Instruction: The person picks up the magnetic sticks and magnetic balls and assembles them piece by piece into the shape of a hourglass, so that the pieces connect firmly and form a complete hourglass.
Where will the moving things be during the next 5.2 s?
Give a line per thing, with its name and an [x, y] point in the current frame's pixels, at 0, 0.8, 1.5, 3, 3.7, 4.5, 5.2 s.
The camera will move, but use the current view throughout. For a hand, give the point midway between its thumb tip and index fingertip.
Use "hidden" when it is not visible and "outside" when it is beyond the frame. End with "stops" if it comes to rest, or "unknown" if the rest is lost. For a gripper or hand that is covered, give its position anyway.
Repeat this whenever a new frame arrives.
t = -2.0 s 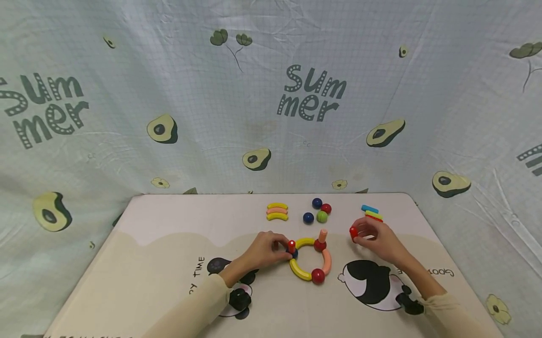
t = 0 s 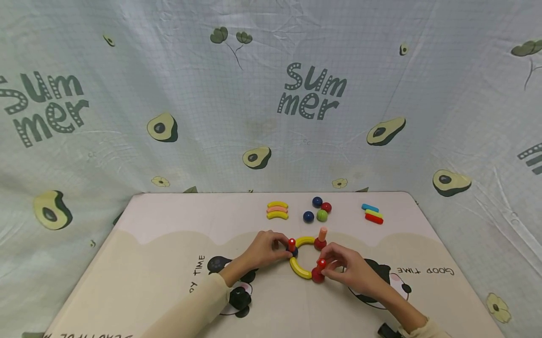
red magnetic ball: [326, 207] [326, 207] [326, 207] [326, 208] [334, 211] [336, 235] [325, 256]
right hand: [316, 264] [328, 248] [332, 216] [324, 208] [331, 212] [334, 237] [323, 257]

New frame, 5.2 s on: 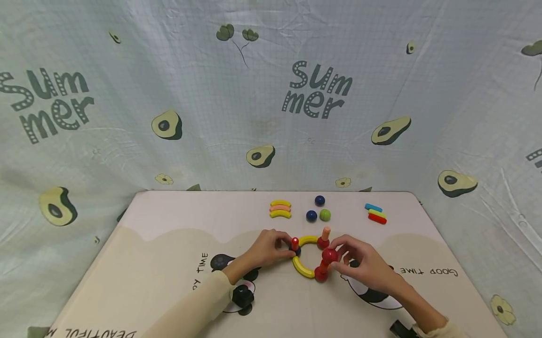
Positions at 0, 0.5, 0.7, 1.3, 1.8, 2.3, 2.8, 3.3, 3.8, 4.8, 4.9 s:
red magnetic ball: [329, 255] [327, 256] [326, 255] [321, 247] [321, 246] [321, 245] [318, 244] stops
left hand: [292, 250] [292, 250] [292, 250] [292, 250] [289, 241] [296, 242] [305, 245] [305, 246] [308, 247] [310, 244] [310, 243]
right hand: [327, 256] [324, 257] [323, 255] [317, 246] [316, 244] [317, 244] [314, 244] [313, 243] [314, 241] [319, 233] [320, 233]

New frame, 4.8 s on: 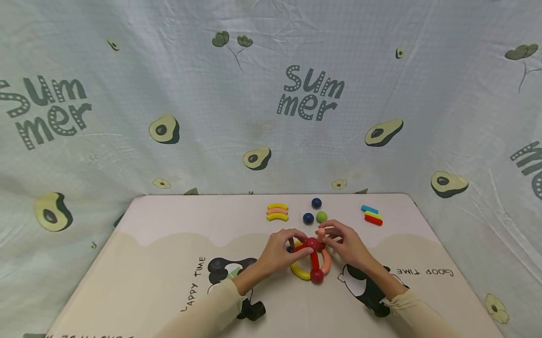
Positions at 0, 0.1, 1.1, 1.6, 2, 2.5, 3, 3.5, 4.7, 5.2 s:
red straight magnetic stick: [315, 261] [314, 260] [308, 262] stops
pink straight magnetic stick: [321, 236] [321, 236] [320, 243] [321, 246] [319, 249] stops
right hand: [316, 234] [316, 235] [317, 244] [317, 247] [314, 251] [314, 250] [315, 251] [333, 238] [368, 217] [368, 220]

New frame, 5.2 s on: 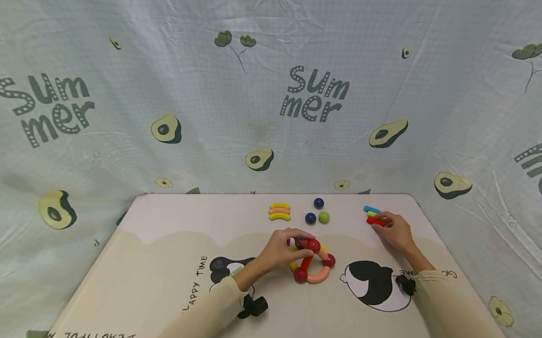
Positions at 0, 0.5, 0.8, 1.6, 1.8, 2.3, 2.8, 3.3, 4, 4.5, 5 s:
red straight magnetic stick: [376, 222] [374, 224] [371, 225] [358, 223] [354, 225] [339, 227] [325, 232] [319, 234] [314, 235] stops
right hand: [371, 222] [370, 226] [366, 226] [354, 222] [349, 222] [336, 225] [322, 230] [317, 232] [311, 234] [309, 233] [324, 228]

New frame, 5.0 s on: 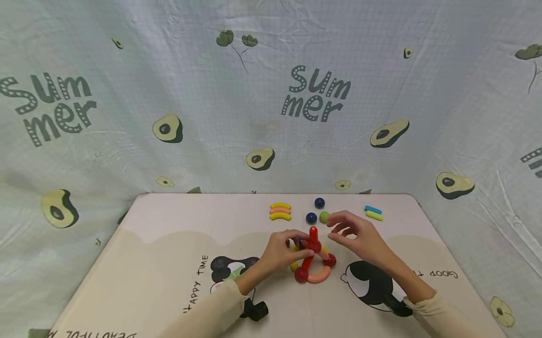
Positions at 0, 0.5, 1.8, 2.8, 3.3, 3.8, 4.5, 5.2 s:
lime green magnetic stick: [374, 215] [374, 215] [374, 216] [375, 220] [374, 222] [370, 220] [351, 224] [332, 230]
right hand: [325, 228] [355, 219] [371, 217] [371, 221] [369, 224] [364, 220] [348, 222] [331, 230]

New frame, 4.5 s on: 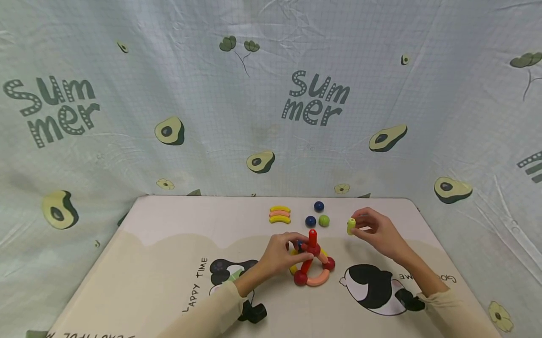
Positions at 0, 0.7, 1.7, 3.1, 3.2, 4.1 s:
lime green magnetic stick: [351, 226] [331, 233] [325, 238] stops
right hand: [347, 225] [331, 232] [326, 238] [327, 222] [325, 221] [320, 220]

